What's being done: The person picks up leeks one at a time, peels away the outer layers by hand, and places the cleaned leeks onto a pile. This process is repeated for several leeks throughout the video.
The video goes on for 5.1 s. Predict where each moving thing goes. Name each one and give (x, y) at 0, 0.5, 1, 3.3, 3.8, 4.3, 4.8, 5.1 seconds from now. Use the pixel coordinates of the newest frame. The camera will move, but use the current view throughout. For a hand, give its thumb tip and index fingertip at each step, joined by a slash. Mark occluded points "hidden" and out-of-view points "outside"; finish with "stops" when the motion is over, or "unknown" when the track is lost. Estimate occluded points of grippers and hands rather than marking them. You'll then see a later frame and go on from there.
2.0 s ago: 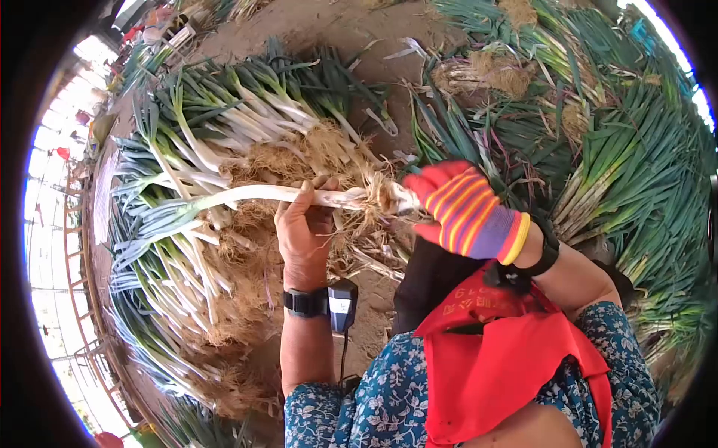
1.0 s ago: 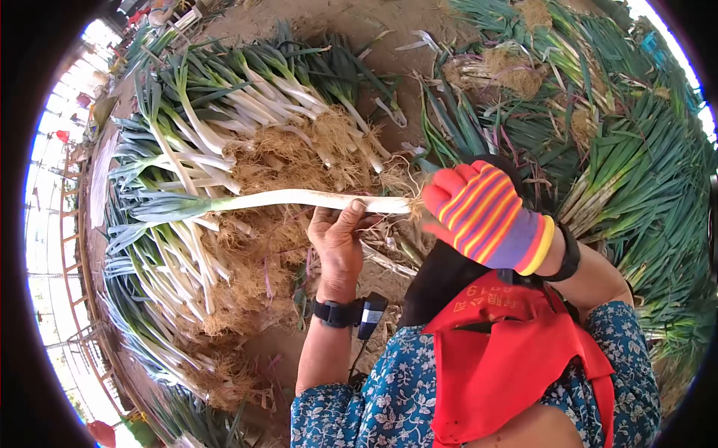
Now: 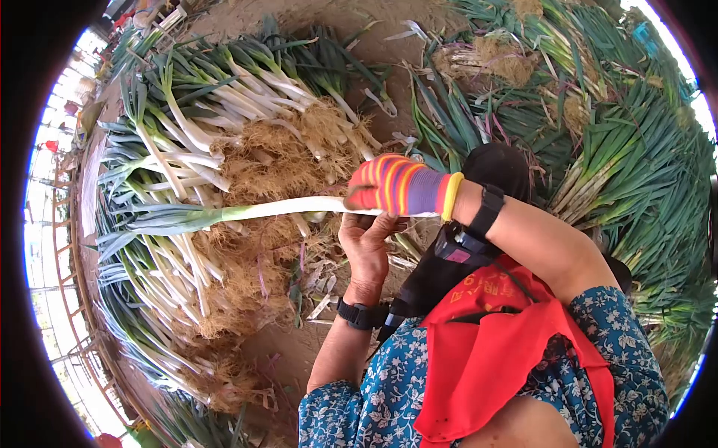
thick leek with broad leaves: hidden hidden hidden (626, 216) (620, 216) (678, 205) (657, 150) (648, 142)
left hand: (391, 209)/(378, 196) (399, 212)/(384, 203) (394, 218)/(383, 200) (327, 52)/(326, 40) (605, 179)/(603, 179) (633, 195)/(630, 195) (611, 131)/(606, 125) (590, 111)/(582, 99)
right hand: (359, 203)/(359, 193) (380, 197)/(388, 190) (363, 203)/(368, 196) (556, 213)/(554, 212) (585, 220)/(585, 230) (632, 207)/(635, 207) (611, 181)/(604, 169) (644, 173)/(638, 166)

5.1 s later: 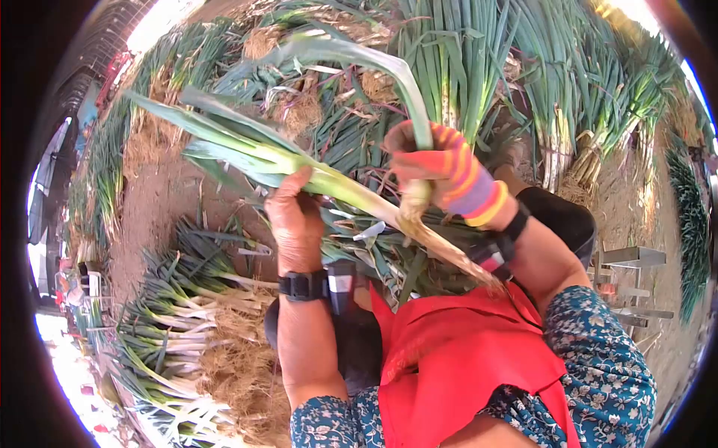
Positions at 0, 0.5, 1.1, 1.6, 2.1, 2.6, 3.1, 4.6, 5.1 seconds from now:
thick leek with broad leaves: (320, 180) (317, 190) (370, 157) (327, 163) (299, 206) (324, 216) (301, 217) (333, 237) (299, 274)
left hand: (301, 170)/(294, 157) (300, 184)/(287, 172) (301, 153)/(297, 139) (397, 239)/(398, 234) (286, 190)/(291, 179) (311, 184)/(312, 186) (283, 194)/(280, 195) (265, 242)/(279, 235) (274, 262)/(274, 257)
right hand: (402, 161)/(396, 152) (474, 225)/(471, 194) (426, 216)/(426, 204) (412, 216)/(407, 202) (429, 217)/(425, 190) (386, 210)/(385, 196) (469, 251)/(469, 240) (406, 244)/(384, 212) (474, 232)/(474, 226)

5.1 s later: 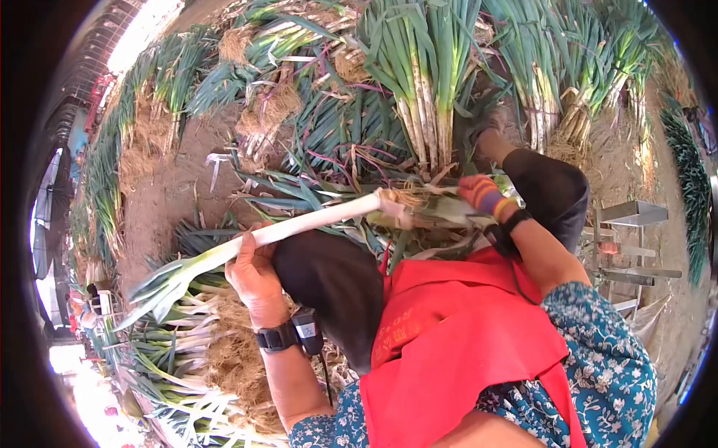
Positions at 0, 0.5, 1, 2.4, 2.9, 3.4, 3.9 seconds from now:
long leek with blue-green leaves: hidden hidden hidden (444, 88) (447, 83) (389, 39) (264, 130)
left hand: (248, 236)/(250, 233) (242, 241)/(249, 235) (244, 250)/(239, 241) (166, 339)/(163, 336) (356, 127)/(359, 125) (366, 96)/(362, 91) (308, 151)/(303, 136)
right hand: (455, 194)/(455, 189) (388, 208)/(389, 187) (422, 186)/(410, 165) (426, 162)/(430, 151) (432, 139)/(439, 139) (399, 128)/(396, 120) (326, 177)/(320, 147)

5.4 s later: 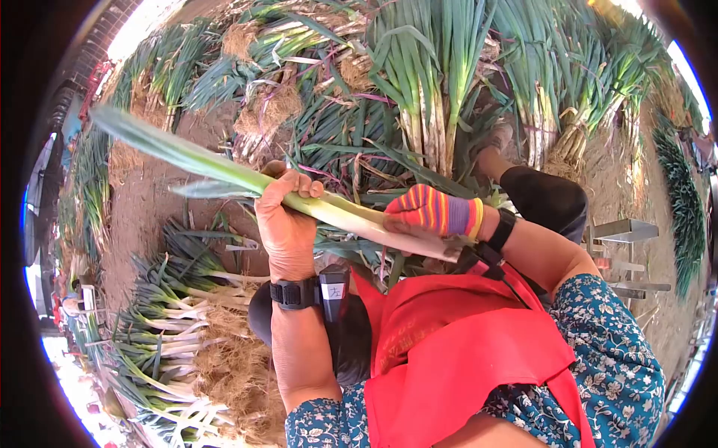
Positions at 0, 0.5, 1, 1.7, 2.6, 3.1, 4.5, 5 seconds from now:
long leek with blue-green leaves: (286, 196) (270, 221) (270, 227) (269, 233) (263, 221) (275, 221) (273, 226) (151, 352)
left hand: (289, 178)/(279, 166) (239, 194)/(235, 186) (225, 204)/(235, 210) (232, 205)/(235, 217) (234, 214)/(232, 218) (257, 192)/(255, 198) (288, 202)/(274, 200) (154, 334)/(148, 337)
right hand: (389, 226)/(383, 226) (474, 225)/(475, 218) (402, 237)/(400, 204) (441, 206)/(445, 204) (474, 205)/(477, 187) (407, 267)/(405, 267) (368, 284)/(369, 279) (408, 269)/(400, 262)

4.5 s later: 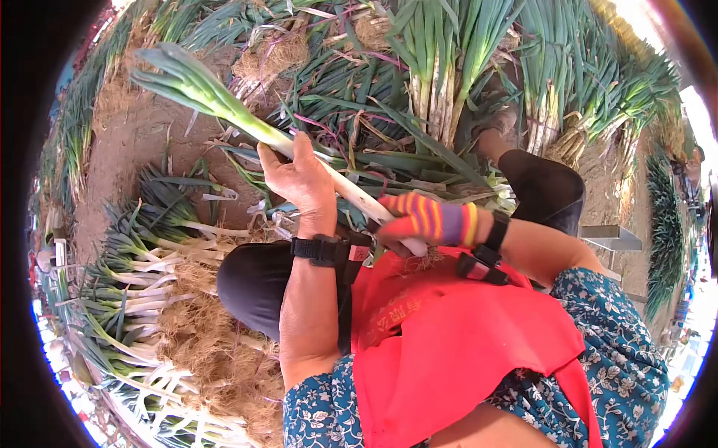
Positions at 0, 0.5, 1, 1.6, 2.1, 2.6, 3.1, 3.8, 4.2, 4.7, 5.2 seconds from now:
long leek with blue-green leaves: (286, 146) (118, 295) hidden hidden hidden hidden hidden hidden hidden hidden hidden
slender leek with long leaves: hidden hidden hidden (475, 37) (477, 28) (341, 78) (340, 76) (330, 76) (335, 71) (323, 55) (319, 117)
left hand: (297, 133)/(279, 131) (114, 283)/(108, 287) (123, 246)/(125, 240) (438, 85)/(435, 82) (430, 70)/(429, 75) (338, 73)/(339, 74) (367, 81)/(357, 72) (343, 77)/(342, 71) (349, 71)/(346, 68) (418, 178)/(410, 165) (326, 92)/(338, 90)
right hand: (377, 237)/(375, 232) (408, 230)/(400, 223) (411, 168)/(411, 164) (435, 126)/(443, 125) (468, 85)/(459, 94) (429, 197)/(419, 192) (378, 110)/(379, 95) (429, 174)/(427, 130) (393, 175)/(395, 165) (424, 138)/(431, 121) (379, 142)/(384, 113)

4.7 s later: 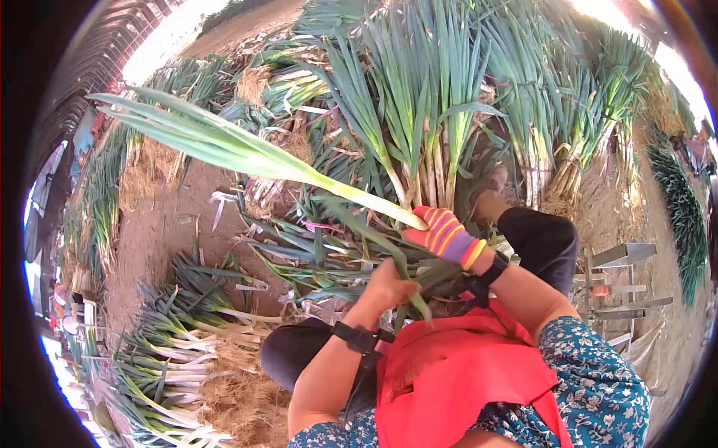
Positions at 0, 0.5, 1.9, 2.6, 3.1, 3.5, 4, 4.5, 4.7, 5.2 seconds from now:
slender leek with long leaves: (314, 179) (319, 238) (322, 266) (298, 284) (308, 296) (310, 298) (295, 309) (312, 298) (339, 294) (319, 315)
left hand: (409, 269)/(403, 257) (318, 222)/(329, 215) (288, 252)/(333, 249) (246, 277)/(265, 273) (334, 292)/(338, 281) (342, 294)/(340, 281) (315, 308)/(311, 295) (285, 302)/(286, 295) (311, 298)/(314, 296) (324, 311)/(317, 301)
right hand: (407, 235)/(412, 218) (368, 250)/(370, 223) (421, 281)/(420, 269) (368, 286)/(365, 256) (389, 294)/(389, 285) (396, 285)/(391, 269) (429, 248)/(437, 244) (427, 250)/(420, 233) (386, 262)/(383, 243) (388, 240)/(394, 228)

